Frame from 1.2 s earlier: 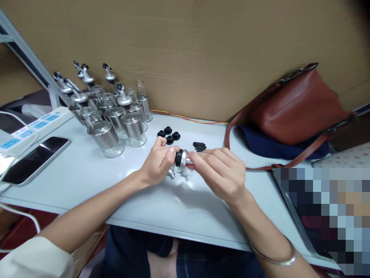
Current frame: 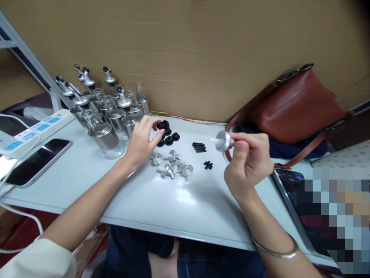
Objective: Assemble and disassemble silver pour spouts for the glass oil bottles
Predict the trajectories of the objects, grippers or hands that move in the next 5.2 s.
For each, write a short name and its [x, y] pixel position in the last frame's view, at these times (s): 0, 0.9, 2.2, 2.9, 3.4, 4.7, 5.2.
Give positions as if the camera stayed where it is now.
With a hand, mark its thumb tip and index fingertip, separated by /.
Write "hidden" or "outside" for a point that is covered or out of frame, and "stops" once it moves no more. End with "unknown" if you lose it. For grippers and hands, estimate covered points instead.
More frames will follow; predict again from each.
silver pour spout: [223, 141] [213, 143] [177, 183] stops
black rubber stopper: [161, 125] [164, 146] hidden hidden hidden hidden hidden
glass oil bottle with steel sleeve: [132, 126] [132, 126] [132, 126] [132, 126] [132, 126] [132, 126] [113, 192]
silver pour spout: [124, 101] [124, 101] [124, 101] [124, 101] [124, 101] [124, 102] [100, 160]
black rubber stopper: [127, 110] [127, 110] [127, 110] [127, 110] [127, 110] hidden [106, 169]
black plastic spout lever: [120, 90] [120, 90] [120, 90] [120, 90] [120, 90] hidden [89, 148]
left hand: [162, 129]/[162, 124] [165, 147]/[168, 145] [176, 146]/[176, 153] [186, 162]/[178, 166] [182, 156]/[174, 161] [128, 101]/[125, 95] [104, 154]/[92, 144]
right hand: [242, 143]/[226, 137] [227, 141]/[216, 140] [184, 178]/[187, 157] [178, 174]/[177, 163] [179, 170]/[180, 160] [187, 159]/[186, 147] [208, 146]/[205, 136]

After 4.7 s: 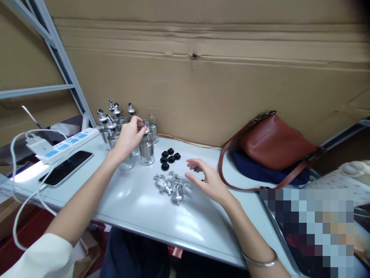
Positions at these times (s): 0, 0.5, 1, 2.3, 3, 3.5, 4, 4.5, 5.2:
glass oil bottle with steel sleeve: [147, 149] [132, 188] [176, 209] [188, 208] [195, 212] [147, 160] [143, 154] [145, 154] [146, 150]
silver pour spout: [144, 128] [129, 165] [179, 195] [199, 198] [215, 196] [221, 210] [212, 210] [181, 170] [179, 170]
black rubber stopper: hidden [130, 172] hidden hidden [210, 201] [217, 214] [207, 214] [177, 174] [174, 172]
black plastic spout lever: hidden [126, 156] [184, 187] [202, 192] [225, 187] [231, 208] [221, 200] [189, 162] [186, 167]
left hand: [146, 128]/[144, 124] [133, 161]/[124, 155] [180, 204]/[175, 181] [195, 205]/[201, 209] [199, 216]/[201, 193] [142, 142]/[145, 136] [145, 134]/[144, 128] [151, 138]/[139, 127] [184, 176]/[182, 167]
right hand: [186, 173]/[185, 164] [200, 163]/[199, 157] [197, 209]/[191, 192] [197, 197]/[190, 193] [223, 183]/[215, 186] [228, 204]/[225, 204] [217, 200]/[215, 205] [183, 164]/[180, 165] [186, 169]/[180, 167]

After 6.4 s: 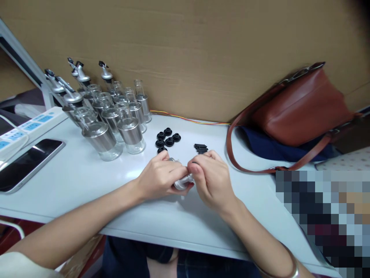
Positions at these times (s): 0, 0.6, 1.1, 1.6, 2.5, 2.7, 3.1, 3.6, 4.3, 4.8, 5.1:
silver pour spout: [181, 182] [172, 164] [172, 164] [170, 161] [173, 162] [174, 162] [173, 161] [176, 157] stops
black rubber stopper: [167, 170] [165, 169] [165, 169] hidden hidden hidden hidden [170, 163] hidden hidden hidden
thin black L-shaped strip: hidden [180, 152] [181, 152] [181, 150] [182, 151] [183, 152] [184, 151] [188, 151] [200, 144] stops
left hand: [191, 179]/[180, 181] [181, 164]/[173, 165] [181, 165]/[175, 164] [180, 166]/[172, 151] [183, 171]/[173, 154] [184, 172]/[173, 155] [184, 172]/[172, 156] [183, 166]/[179, 154] stops
right hand: [194, 164]/[188, 177] [217, 149]/[212, 148] [213, 154]/[207, 155] [210, 154]/[204, 155] [208, 150]/[200, 146] [209, 151]/[200, 140] [208, 149]/[200, 141] [190, 157]/[185, 153] [206, 146]/[200, 144] [210, 146]/[212, 148] [207, 149]/[206, 149]

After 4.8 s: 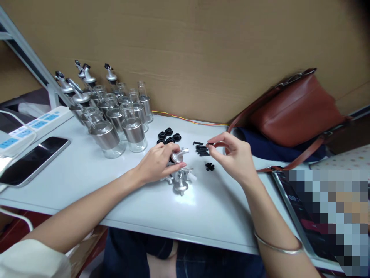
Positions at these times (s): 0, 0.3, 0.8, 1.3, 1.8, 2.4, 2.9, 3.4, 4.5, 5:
silver pour spout: [177, 156] [177, 156] [177, 156] [177, 156] [181, 160] [187, 160] [189, 159] [182, 159] [180, 155] [189, 153]
black rubber stopper: hidden hidden hidden hidden [174, 163] [180, 162] [183, 159] [178, 158] [177, 154] [182, 153]
tiny black spout cap: [206, 145] [204, 145] [212, 156] [213, 162] [211, 164] hidden hidden hidden hidden hidden
left hand: [186, 163]/[179, 154] [185, 163]/[179, 154] [184, 163]/[178, 153] [186, 163]/[178, 153] [189, 174]/[184, 157] [188, 175]/[184, 156] [185, 165]/[185, 156] [181, 162]/[180, 154] [180, 143]/[170, 161] [183, 158]/[180, 153]
right hand: [209, 145]/[211, 147] [206, 148]/[205, 148] [215, 156]/[214, 160] [219, 163]/[213, 163] [202, 151]/[207, 155] [190, 157]/[195, 171] [191, 156]/[199, 174] [187, 155]/[195, 172] [188, 157]/[187, 159] [197, 144]/[208, 167]

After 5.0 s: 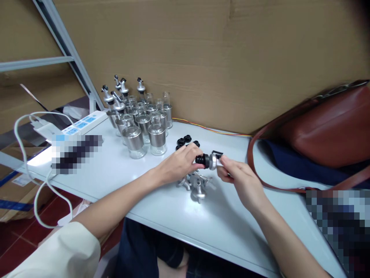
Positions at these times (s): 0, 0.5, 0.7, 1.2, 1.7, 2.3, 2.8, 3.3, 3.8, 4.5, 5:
silver pour spout: [213, 161] [244, 147] [244, 146] [241, 146] [221, 149] [206, 169] [207, 170] hidden hidden hidden hidden
black rubber stopper: [203, 161] [189, 148] [192, 156] [191, 155] [192, 156] [193, 155] [194, 155] [194, 155] [194, 155] hidden hidden
left hand: [204, 166]/[201, 160] [187, 149]/[191, 147] [189, 153]/[195, 155] [189, 154]/[194, 156] [189, 154]/[196, 155] [204, 166]/[211, 152] [207, 173]/[212, 167] [199, 159]/[206, 158] [204, 167]/[205, 172] [191, 156]/[199, 150] [128, 129]/[120, 113]
right hand: [221, 154]/[230, 177] [248, 142]/[245, 159] [248, 142]/[242, 159] [244, 143]/[236, 156] [222, 153]/[219, 155] [210, 168]/[209, 173] [202, 180]/[202, 170] [205, 173]/[203, 167] [205, 181]/[201, 185] [211, 159]/[210, 148] [143, 148]/[137, 100]

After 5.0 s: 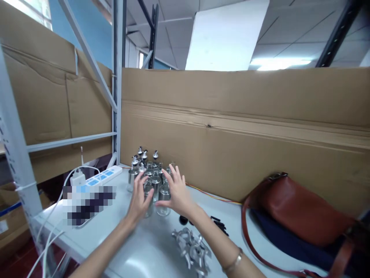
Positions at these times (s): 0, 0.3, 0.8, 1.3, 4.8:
glass oil bottle with pour spout: hidden hidden hidden [136, 186] outside
glass oil bottle with pour spout: [132, 178] [132, 178] [132, 178] [132, 175] outside
left hand: [150, 187]/[147, 175] [153, 186]/[154, 175] [156, 186]/[153, 176] [134, 158]/[135, 157] unknown
right hand: [157, 205]/[161, 169] [158, 193]/[162, 164] [158, 182]/[163, 166] [135, 174]/[135, 161] [307, 272]/[303, 241]

